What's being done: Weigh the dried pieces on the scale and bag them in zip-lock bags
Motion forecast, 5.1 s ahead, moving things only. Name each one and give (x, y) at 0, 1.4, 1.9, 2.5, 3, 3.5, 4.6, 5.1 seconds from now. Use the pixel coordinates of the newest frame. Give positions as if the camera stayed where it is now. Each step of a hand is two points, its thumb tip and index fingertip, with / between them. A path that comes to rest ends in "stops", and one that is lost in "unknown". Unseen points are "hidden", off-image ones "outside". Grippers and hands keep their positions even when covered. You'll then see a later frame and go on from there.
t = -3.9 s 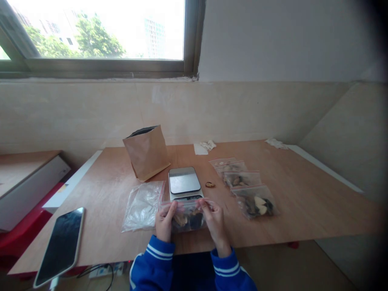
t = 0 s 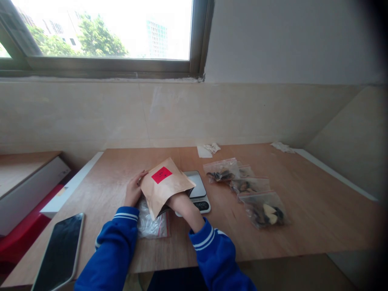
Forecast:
brown paper pouch with red label: (165, 185) (163, 173) (154, 157) (154, 158) (154, 158) (160, 164) (168, 184) (166, 184)
handful of dark dried pieces: hidden (180, 185) (195, 187) (187, 189) stops
left hand: (148, 183)/(148, 174) (146, 183)/(148, 178) (147, 179)/(145, 181) (148, 179)/(146, 181) (147, 180)/(145, 180) (147, 182)/(146, 180) (146, 182)/(147, 174) (146, 182)/(146, 174)
right hand: (154, 194)/(151, 182) (172, 197)/(172, 191) (191, 185)/(193, 185) (185, 185)/(186, 185) (194, 170)/(189, 169) (190, 163)/(182, 161) unknown

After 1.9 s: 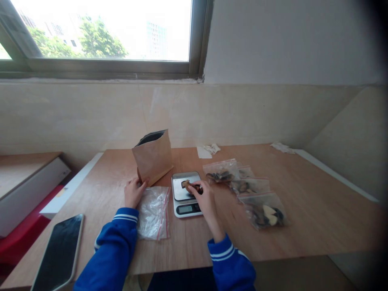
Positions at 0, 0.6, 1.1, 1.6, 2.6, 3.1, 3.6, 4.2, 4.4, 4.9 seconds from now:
brown paper pouch with red label: (153, 158) (154, 159) (154, 159) (159, 165) (167, 185) (166, 184) (164, 181) (162, 165) (152, 157) (152, 157)
handful of dark dried pieces: (194, 188) (186, 190) stops
small bunch of dark dried pieces: hidden hidden hidden hidden hidden hidden hidden (191, 176) (189, 174) (180, 175)
right hand: (191, 186)/(192, 186) (185, 186)/(186, 186) (193, 171)/(189, 170) (189, 164)/(181, 162) unknown

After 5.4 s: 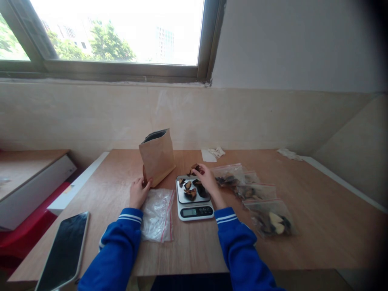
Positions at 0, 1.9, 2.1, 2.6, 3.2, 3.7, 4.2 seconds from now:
small bunch of dark dried pieces: (195, 170) (185, 178) stops
small dark dried piece: hidden hidden hidden hidden (184, 172) (193, 169) (184, 194)
right hand: (193, 169)/(193, 167) (192, 171)/(190, 173) (195, 172)/(191, 175) (196, 174)/(195, 178) (183, 173)/(182, 174) (195, 167)/(193, 166) (185, 192)/(181, 193)

